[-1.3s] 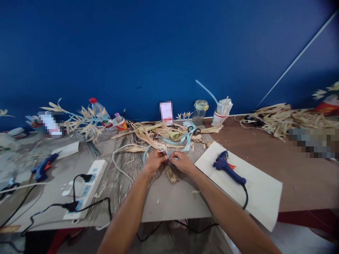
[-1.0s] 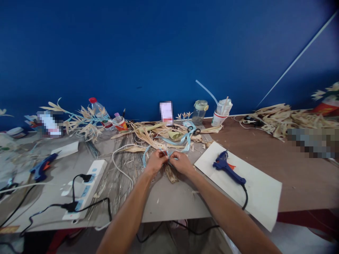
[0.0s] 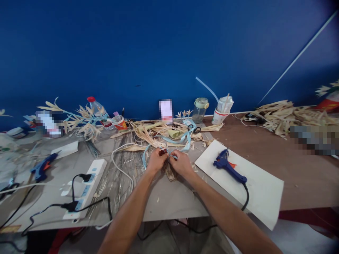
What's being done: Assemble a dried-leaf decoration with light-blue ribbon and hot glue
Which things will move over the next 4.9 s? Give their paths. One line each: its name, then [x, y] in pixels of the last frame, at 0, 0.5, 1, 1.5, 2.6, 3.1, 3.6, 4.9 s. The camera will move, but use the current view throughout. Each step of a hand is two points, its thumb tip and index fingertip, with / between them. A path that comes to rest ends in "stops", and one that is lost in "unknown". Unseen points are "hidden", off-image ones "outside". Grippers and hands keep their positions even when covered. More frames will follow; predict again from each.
left hand: [169, 154]/[165, 155] [170, 152]/[168, 152] [168, 149]/[167, 148] [172, 151]/[171, 149] [172, 151]/[170, 153] [171, 150]/[170, 151] [172, 151]/[169, 152] [172, 152]/[170, 150]
right hand: [171, 156]/[169, 157] [172, 155]/[170, 157] [173, 154]/[170, 156] [177, 151]/[175, 152] stops

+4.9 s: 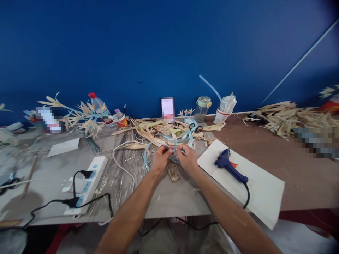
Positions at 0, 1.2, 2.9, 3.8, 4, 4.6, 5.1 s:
dried-leaf flower stem: [173, 146] [169, 146] [168, 149] [167, 148] [166, 148] [161, 145] [166, 146]
left hand: [174, 150]/[172, 148] [172, 148]/[168, 147] [171, 149]/[170, 150] [173, 149]/[170, 153] [171, 149]/[168, 152] [165, 145]/[161, 148] [169, 147]/[163, 151]
right hand: [177, 149]/[176, 152] [174, 152]/[173, 156] [173, 153]/[173, 156] [173, 155]/[170, 155] [173, 154]/[172, 155] [194, 143]/[192, 138] [171, 150]/[166, 148]

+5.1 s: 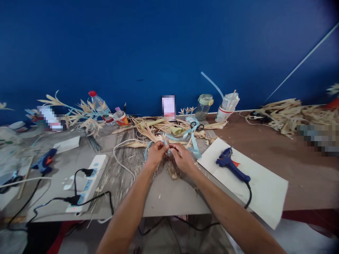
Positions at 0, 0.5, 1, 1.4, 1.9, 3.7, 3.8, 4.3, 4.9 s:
right hand: [172, 149]/[167, 146] [172, 148]/[173, 150] [172, 149]/[172, 151] [172, 150]/[171, 146] [172, 154]/[166, 153] [172, 155]/[169, 155] [172, 155]/[169, 155] [174, 154]/[171, 157] [174, 155]/[172, 158]

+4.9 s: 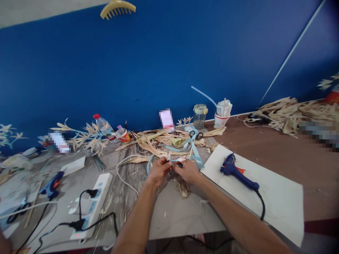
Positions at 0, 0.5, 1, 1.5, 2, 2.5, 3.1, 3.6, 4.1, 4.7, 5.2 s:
dark blue hot glue gun: [236, 172] [236, 172] [236, 172] [236, 172] [235, 171] [242, 168] [222, 173] [191, 174] stops
left hand: [174, 163]/[170, 162] [173, 164]/[170, 161] [169, 164]/[165, 162] stops
right hand: [176, 167]/[174, 171] [175, 167]/[172, 170] [181, 162]/[180, 153] [247, 172]/[248, 166] [234, 176]/[237, 173] [239, 169]/[235, 168] [225, 177]/[211, 174] [192, 180]/[188, 181] unknown

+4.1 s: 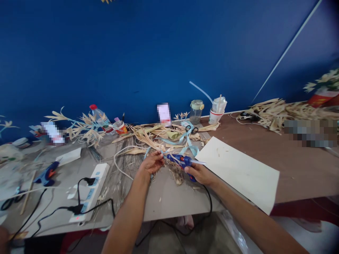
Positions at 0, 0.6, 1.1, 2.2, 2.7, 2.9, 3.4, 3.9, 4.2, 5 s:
dark blue hot glue gun: [184, 163] [183, 163] [183, 164] [182, 165] [183, 165] [182, 164] [196, 168] [230, 162] [229, 161] [232, 164]

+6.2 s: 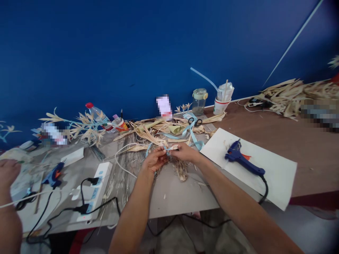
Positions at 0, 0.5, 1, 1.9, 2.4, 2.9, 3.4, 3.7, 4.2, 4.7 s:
left hand: [168, 151]/[164, 150] [168, 151]/[165, 150] [167, 151]/[163, 151] [163, 150]/[164, 150] [164, 147]/[163, 149] [164, 145]/[164, 148] [164, 147]/[163, 148] [163, 146]/[161, 147] [164, 144]/[162, 147] [166, 145]/[163, 149]

